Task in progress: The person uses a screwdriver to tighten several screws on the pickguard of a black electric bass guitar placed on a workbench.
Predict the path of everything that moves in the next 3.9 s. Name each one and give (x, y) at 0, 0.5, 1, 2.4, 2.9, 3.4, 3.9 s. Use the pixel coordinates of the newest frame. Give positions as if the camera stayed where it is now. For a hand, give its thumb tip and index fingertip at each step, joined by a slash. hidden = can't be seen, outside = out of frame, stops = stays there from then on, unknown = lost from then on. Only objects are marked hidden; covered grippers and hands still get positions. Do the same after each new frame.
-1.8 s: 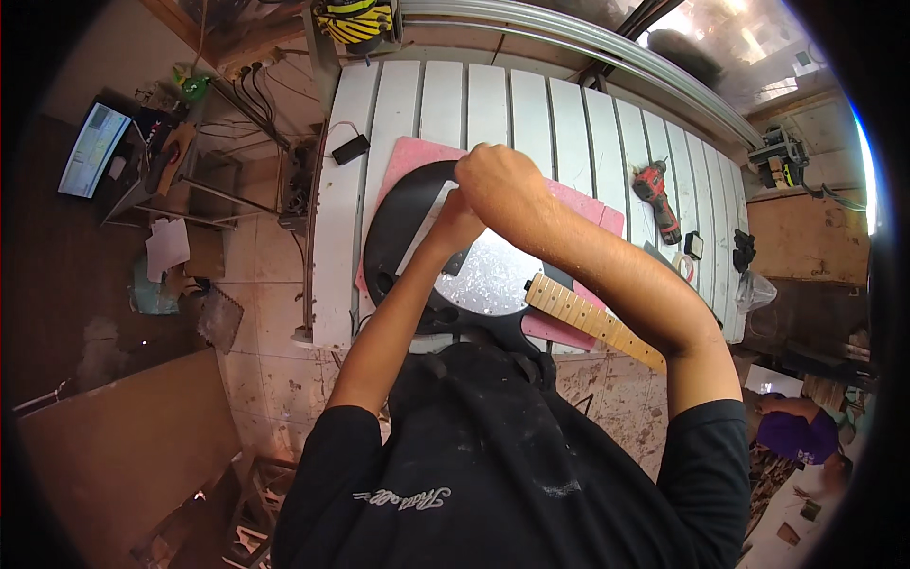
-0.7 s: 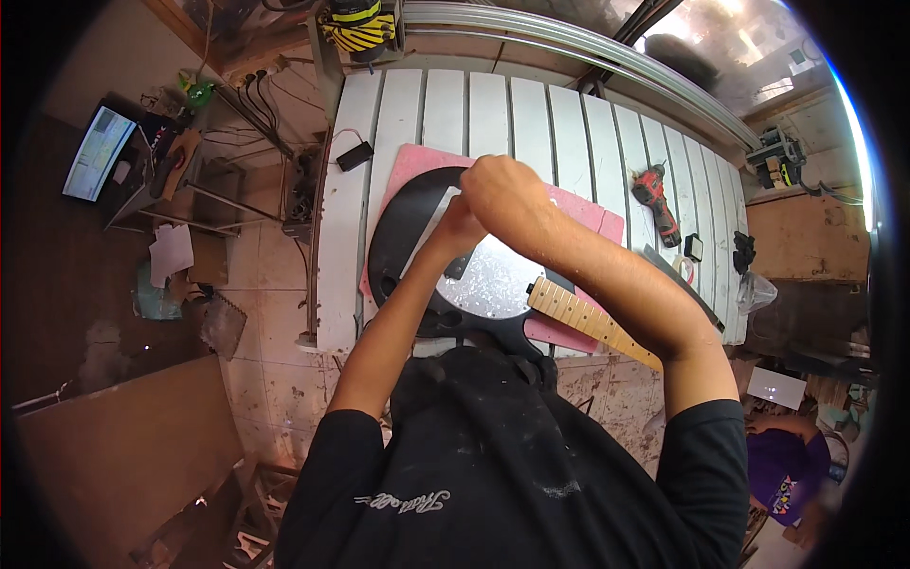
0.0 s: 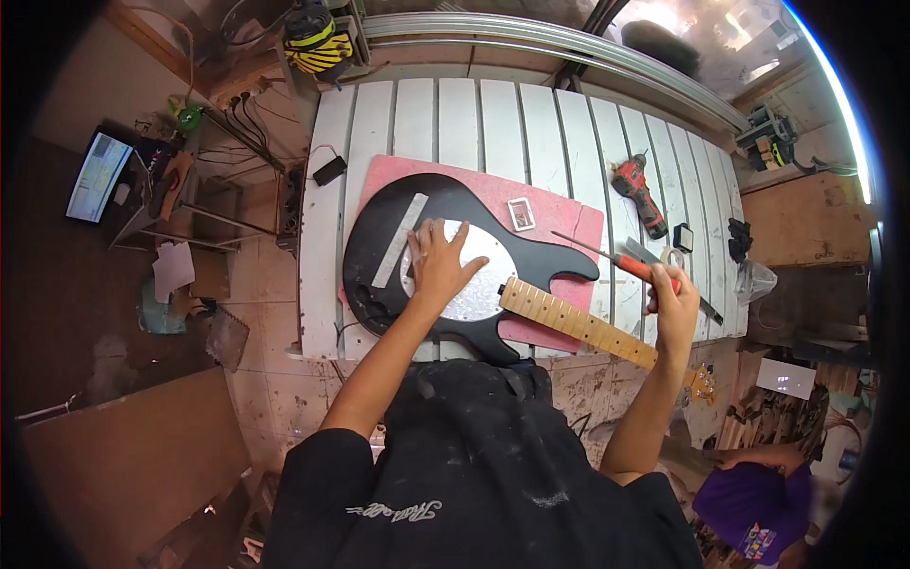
red-handled screwdriver: (619, 260) (650, 271) (665, 271) (504, 224) (509, 221) (582, 230) (613, 236)
left hand: (483, 262)/(465, 227) (483, 269)/(456, 240) (506, 235)/(496, 224) (497, 279)/(474, 255) (501, 273)/(477, 246) (500, 254)/(471, 231) (523, 266)/(507, 250)
right hand: (653, 267)/(645, 272) (688, 274)/(678, 276) (699, 270)/(690, 271) (525, 244)/(532, 227) (530, 238)/(538, 223) (610, 247)/(614, 233) (638, 253)/(639, 239)

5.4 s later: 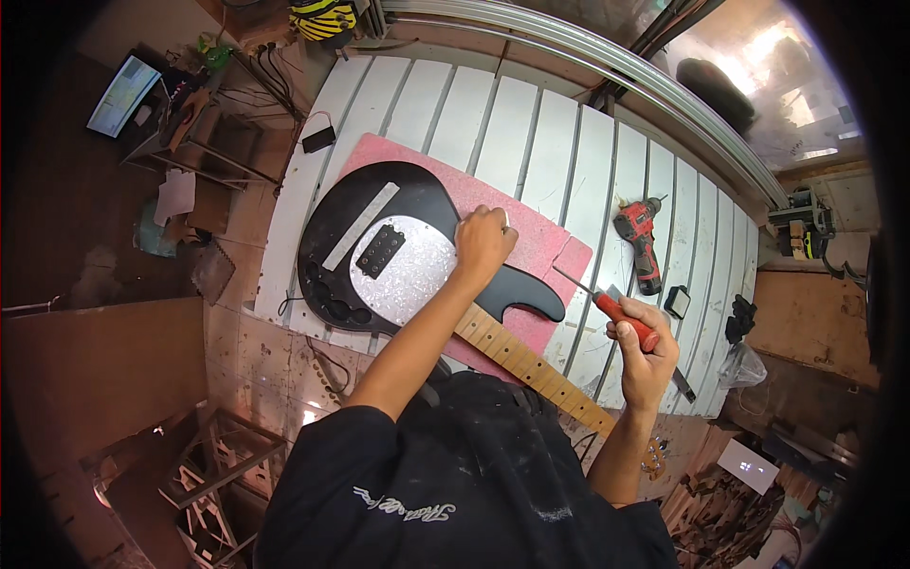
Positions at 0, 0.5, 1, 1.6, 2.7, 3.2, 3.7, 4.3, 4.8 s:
red-handled screwdriver: (599, 297) (563, 295) (514, 313) (512, 306) (467, 275) (461, 268) (451, 263) (441, 251) (447, 247)
small metal screw: hidden (465, 265) (449, 269) (444, 269) (466, 264) (464, 262) (464, 261) stops
left hand: (506, 230)/(499, 229) (467, 272)/(466, 265) (433, 265)/(443, 264) (434, 268)/(444, 267) (462, 267)/(470, 265) (461, 267)/(471, 264) (460, 267)/(470, 262) (466, 256)/(470, 255) (474, 254)/(475, 256)
right hand: (622, 323)/(627, 305) (589, 322)/(596, 306) (556, 347)/(557, 326) (556, 331)/(553, 312) (484, 315)/(481, 292) (474, 307)/(471, 281) (462, 299)/(457, 271) (462, 272)/(463, 240) (469, 248)/(477, 237)

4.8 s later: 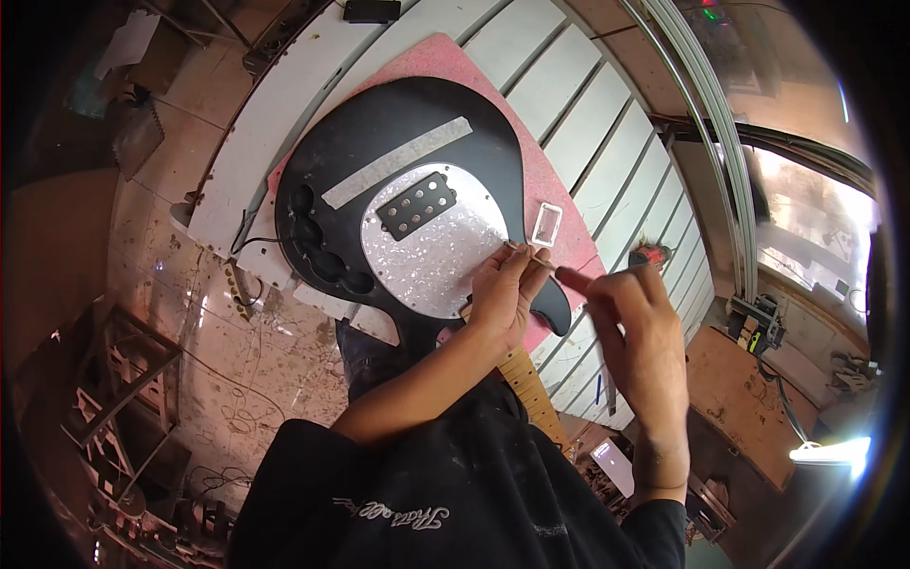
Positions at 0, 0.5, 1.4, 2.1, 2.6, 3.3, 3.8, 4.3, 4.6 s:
red-handled screwdriver: (562, 273) (571, 271) (567, 256) (541, 263) (543, 247) (547, 251) (537, 243) stops
small metal screw: (506, 243) (513, 243) (524, 247) hidden hidden hidden hidden hidden hidden
left hand: (526, 249)/(525, 251) (531, 254)/(524, 247) (507, 256)/(501, 218) (551, 263)/(542, 241) (556, 254)/(552, 237) (557, 264)/(559, 241) (541, 248)/(544, 229) (552, 255)/(555, 236) (552, 258)/(550, 240)
right hand: (596, 295)/(610, 288) (601, 281)/(617, 277) (592, 270)/(603, 256) (589, 284)/(594, 272) (597, 256)/(602, 249) (591, 260)/(598, 250) (581, 265)/(584, 248) (585, 266)/(589, 253) (579, 266)/(586, 255)

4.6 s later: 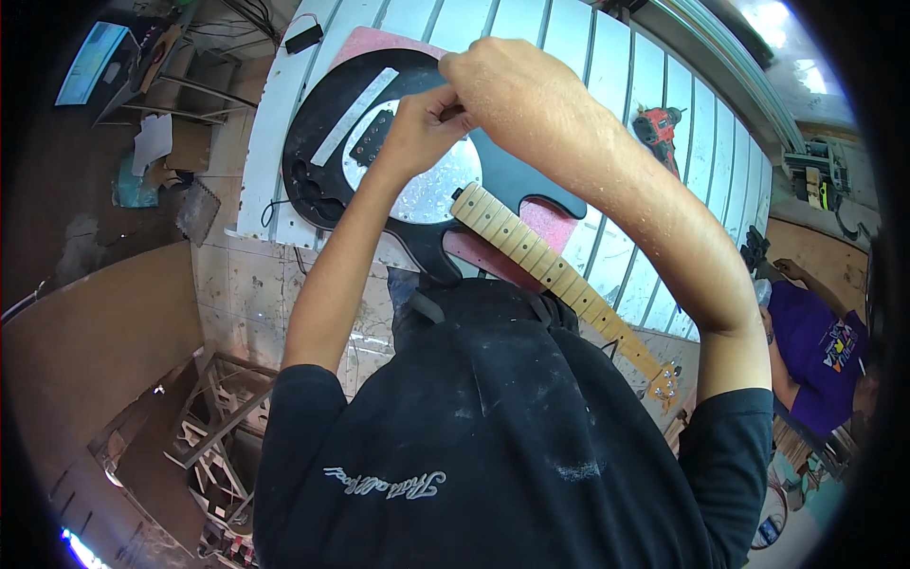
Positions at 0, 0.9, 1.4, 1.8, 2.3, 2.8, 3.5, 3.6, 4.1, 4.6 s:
red-handled screwdriver: (451, 112) (453, 113) (449, 120) (455, 121) (579, 95) (670, 208) (663, 194) (662, 192) (665, 191) (597, 197)
left hand: (484, 121)/(479, 110) (481, 119)/(477, 103) (481, 125)/(474, 116) (481, 129)/(480, 118) (459, 119)/(462, 102) (500, 117)/(497, 114) (500, 120)/(498, 117) (499, 118)/(496, 116) (504, 102)/(506, 103) (442, 166)/(434, 149)
right hand: (471, 98)/(477, 90) (476, 98)/(482, 90) (463, 100)/(467, 92) (477, 110)/(482, 106) (610, 107)/(626, 115) (706, 234)/(697, 233) (702, 221)/(693, 222) (703, 221)/(694, 221) (703, 222)/(693, 222) (647, 224)/(639, 214)

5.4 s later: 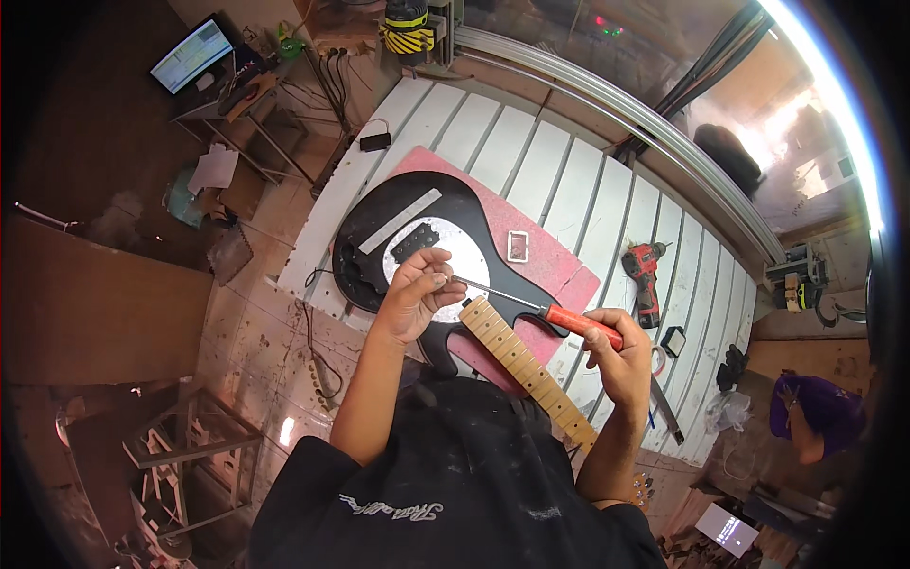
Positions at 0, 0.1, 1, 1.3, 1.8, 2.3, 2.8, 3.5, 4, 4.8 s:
red-handled screwdriver: (549, 313) (548, 312) (492, 334) (507, 322) (506, 320) (473, 342) (454, 336) (435, 326) (418, 315) (410, 298)
small metal screw: (451, 277) (451, 277) (429, 322) (430, 304) (428, 303) (430, 316) (439, 322) (438, 321) (413, 309) (385, 305)
left hand: (440, 275)/(446, 255) (440, 275)/(446, 255) (440, 301)/(446, 284) (421, 302)/(428, 278) (420, 302)/(426, 274) (425, 317)/(428, 309) (426, 328)/(425, 329) (416, 326)/(424, 328) stops
right hand: (587, 328)/(587, 320) (586, 327)/(586, 319) (532, 354)/(542, 332) (546, 344)/(556, 326) (546, 337)/(555, 324) (496, 371)/(512, 350) (470, 364)/(481, 345) (448, 351)/(455, 332) (430, 328)/(443, 317) (420, 291)/(425, 273)

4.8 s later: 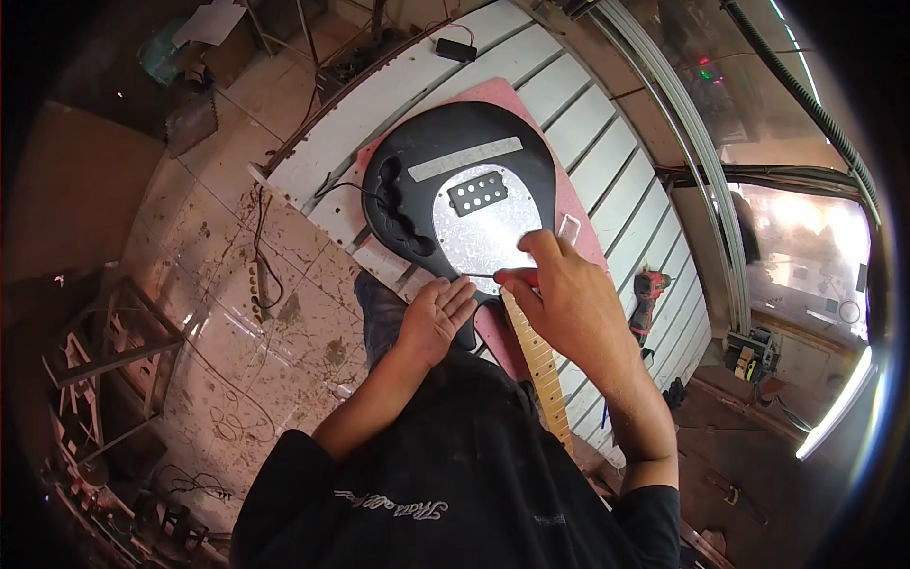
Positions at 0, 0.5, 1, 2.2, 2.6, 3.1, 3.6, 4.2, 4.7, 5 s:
red-handled screwdriver: (502, 277) (498, 264) (497, 273) (498, 281) (484, 273) (468, 264) (469, 259) (469, 259) (458, 263) (460, 262)
left hand: (441, 282)/(453, 282) (463, 290)/(461, 270) (462, 287)/(458, 272) (459, 286)/(455, 268) (466, 279)/(457, 253) (484, 267)/(482, 250) stops
right hand: (519, 275)/(530, 256) (515, 257)/(525, 238) (511, 260)/(510, 238) (495, 257)/(509, 245) (494, 255)/(500, 238) (504, 258)/(507, 245) (509, 271)/(508, 260) stops

